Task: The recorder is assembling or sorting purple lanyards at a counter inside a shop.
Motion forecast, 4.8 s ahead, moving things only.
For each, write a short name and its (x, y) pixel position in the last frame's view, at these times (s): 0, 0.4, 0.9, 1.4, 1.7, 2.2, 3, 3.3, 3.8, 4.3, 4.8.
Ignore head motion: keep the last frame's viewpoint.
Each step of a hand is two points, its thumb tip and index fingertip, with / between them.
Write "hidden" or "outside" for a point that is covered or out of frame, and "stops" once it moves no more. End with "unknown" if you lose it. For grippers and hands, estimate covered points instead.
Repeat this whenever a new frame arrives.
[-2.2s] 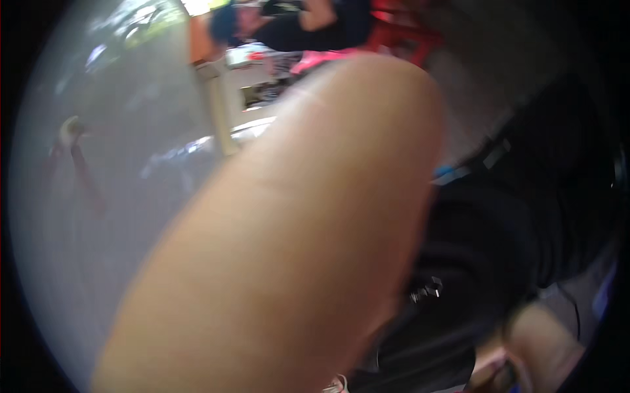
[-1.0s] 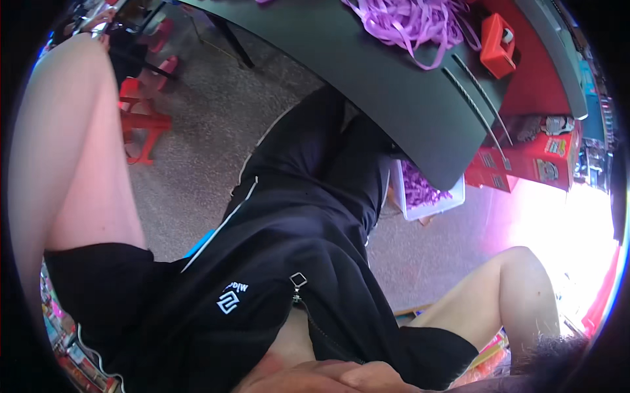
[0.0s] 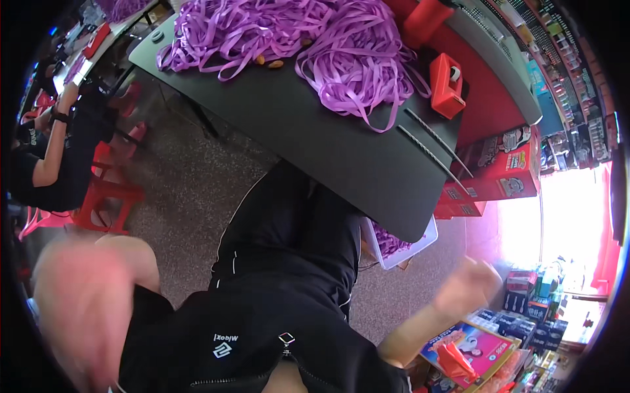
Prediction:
purple ribbon strip: hidden hidden hidden hidden hidden hidden hidden (394, 81) (407, 221) (472, 205) (462, 169)
left hand: (105, 296)/(116, 290) (235, 214)/(234, 206) (245, 220)/(251, 224) (254, 205)/(257, 210) (252, 203)/(256, 207) (214, 233)/(216, 230) unknown
right hand: (456, 256)/(450, 246) (349, 253)/(358, 245) (350, 260)/(345, 258) (351, 260)/(345, 262) (352, 252)/(347, 253) (347, 265)/(350, 260) (389, 62)/(398, 66) (403, 61)/(403, 65) (492, 282)/(481, 269) (487, 206)/(489, 198) (470, 178)/(469, 171)

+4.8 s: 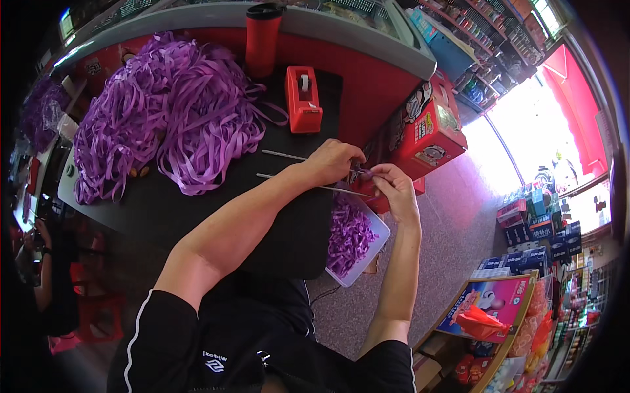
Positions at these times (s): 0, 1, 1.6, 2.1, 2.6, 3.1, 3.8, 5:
purple ribbon strip: (362, 173) (349, 174) (344, 179) (341, 183) (340, 187) (337, 179) (324, 194) (335, 230)
left hand: (347, 159)/(361, 158) (351, 170)/(354, 165) stops
right hand: (376, 178)/(372, 171) (353, 180)/(351, 169) (341, 190)/(340, 185) (335, 204)/(335, 199) (331, 214)/(331, 210) (339, 188)/(339, 186) (310, 221)/(313, 220) (317, 306)/(318, 301)

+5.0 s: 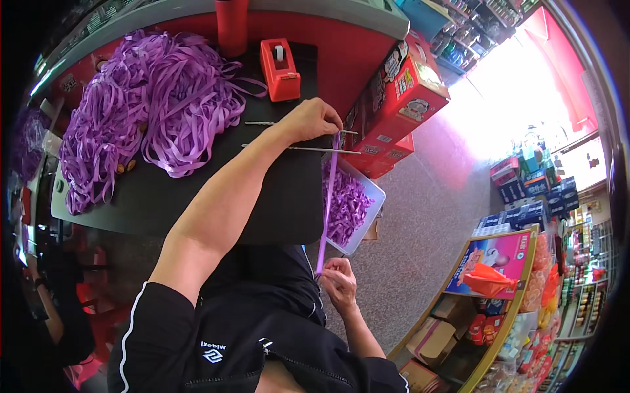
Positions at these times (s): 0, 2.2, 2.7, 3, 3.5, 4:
purple ribbon strip: (330, 196) (363, 108) (374, 110) (374, 158) (374, 167) (346, 106)
right hand: (322, 278)/(323, 272) (419, 59)/(385, 48) (452, 66)/(412, 48) (496, 200)/(447, 166) (461, 227)/(416, 186) (375, 41)/(349, 45)

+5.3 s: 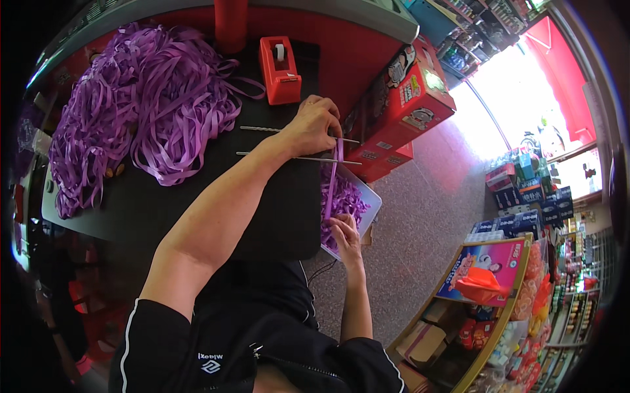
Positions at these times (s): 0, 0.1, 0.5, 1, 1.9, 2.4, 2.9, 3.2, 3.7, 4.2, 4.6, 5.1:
purple ribbon strip: (333, 179) (339, 184) (346, 181) (353, 134) (342, 151) (351, 168) (341, 151) (345, 154) hidden hidden hidden hidden
piece of clear tape: hidden hidden hidden hidden hidden hidden hidden hidden hidden (294, 60) (313, 72) (307, 77)
left hand: (330, 140)/(338, 137) (331, 141)/(340, 137) (332, 141)/(341, 137) (334, 142)/(340, 138) (333, 143)/(343, 137) (350, 145)/(345, 138) (338, 127)/(362, 153) (335, 129)/(363, 148) (334, 124)/(352, 141) (337, 125)/(368, 127) (335, 124)/(353, 136) (331, 123)/(363, 124)
right hand: (334, 226)/(330, 221) (342, 235)/(339, 228) (360, 232)/(357, 227) (368, 112)/(359, 105) (344, 172)/(338, 168) (359, 163)/(346, 170) (368, 152)/(345, 164) (355, 150)/(359, 169) (317, 61)/(327, 70) (301, 62)/(306, 73) (318, 66)/(323, 75) (312, 83)/(314, 92)

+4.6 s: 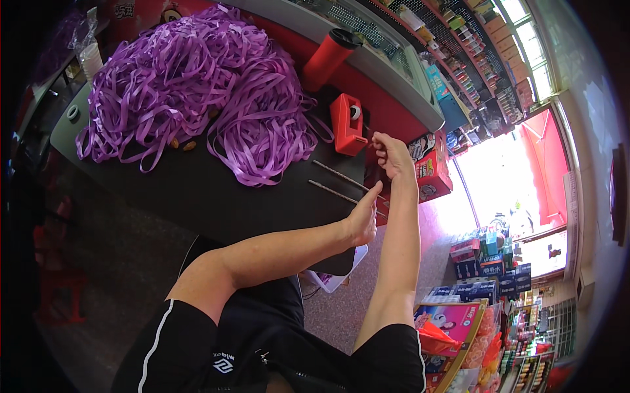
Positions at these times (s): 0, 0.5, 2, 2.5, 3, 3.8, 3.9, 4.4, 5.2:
piece of clear tape: (368, 136) (361, 137) (380, 197) (387, 197) hidden hidden hidden hidden hidden
left hand: (379, 182)/(378, 192) (381, 181)/(394, 186) (380, 194)/(381, 196) (382, 200)/(379, 201) (382, 199)/(380, 201) (371, 187)/(375, 190) stops
right hand: (374, 133)/(374, 140) (364, 143)/(362, 150) (389, 198)/(385, 203) (399, 193)/(388, 198) (392, 201)/(384, 194) (384, 203)/(380, 202) (379, 202)/(375, 203) (373, 201)/(372, 205) (371, 203)/(372, 206)

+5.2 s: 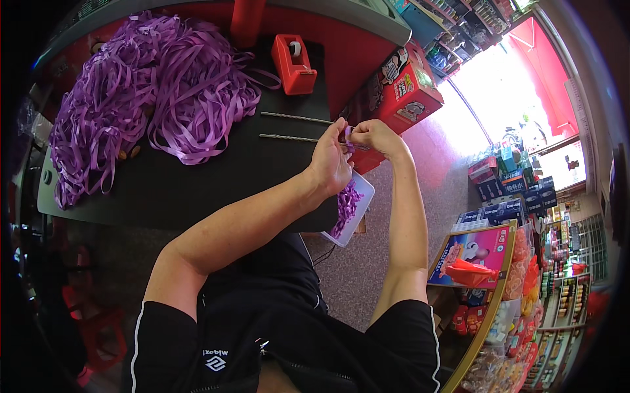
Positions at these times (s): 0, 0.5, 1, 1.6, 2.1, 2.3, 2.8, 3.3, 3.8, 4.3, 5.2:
right hand: (351, 139)/(354, 142) (371, 128)/(366, 134) (345, 147)/(335, 141) (348, 141)/(340, 140) (366, 134)/(352, 144) (363, 136)/(353, 143) (346, 145)/(334, 141) (340, 138)/(336, 138) (356, 129)/(353, 121) (361, 138)/(349, 131) (359, 143)/(356, 137)

